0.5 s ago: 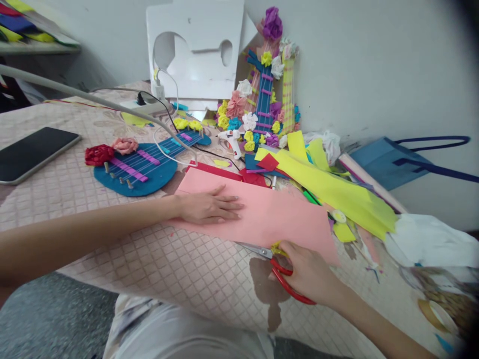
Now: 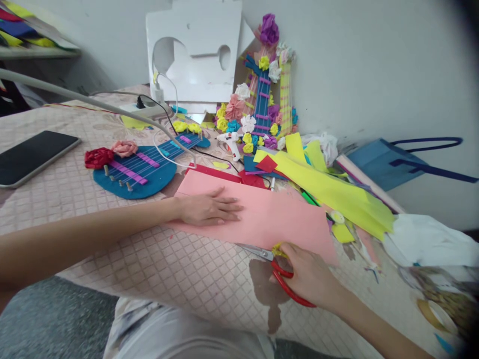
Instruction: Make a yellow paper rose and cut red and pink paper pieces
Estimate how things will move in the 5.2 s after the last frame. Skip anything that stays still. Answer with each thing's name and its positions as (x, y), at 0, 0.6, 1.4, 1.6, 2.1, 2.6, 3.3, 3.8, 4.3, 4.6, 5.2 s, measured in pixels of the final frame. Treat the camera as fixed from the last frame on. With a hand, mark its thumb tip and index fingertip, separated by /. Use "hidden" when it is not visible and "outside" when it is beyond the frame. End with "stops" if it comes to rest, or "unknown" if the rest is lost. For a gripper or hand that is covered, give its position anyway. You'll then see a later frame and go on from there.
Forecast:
scissors with red and yellow handles: (275, 261) (267, 257) (263, 254) (263, 255) (257, 253) (260, 254) (258, 253) (251, 252) (251, 251) (244, 250) (243, 249)
left hand: (224, 225)/(243, 221) (224, 224)/(243, 221) (222, 229)/(243, 226) (221, 230)/(243, 227) (213, 225)/(235, 221) stops
right hand: (273, 277)/(278, 259) (264, 272)/(271, 255) (260, 271)/(265, 251) (261, 270)/(266, 252) (255, 267)/(261, 249) (258, 273)/(264, 251) (256, 269)/(262, 251) (255, 261)/(256, 248) (254, 262)/(256, 248) (244, 264)/(250, 247) (242, 262)/(248, 245)

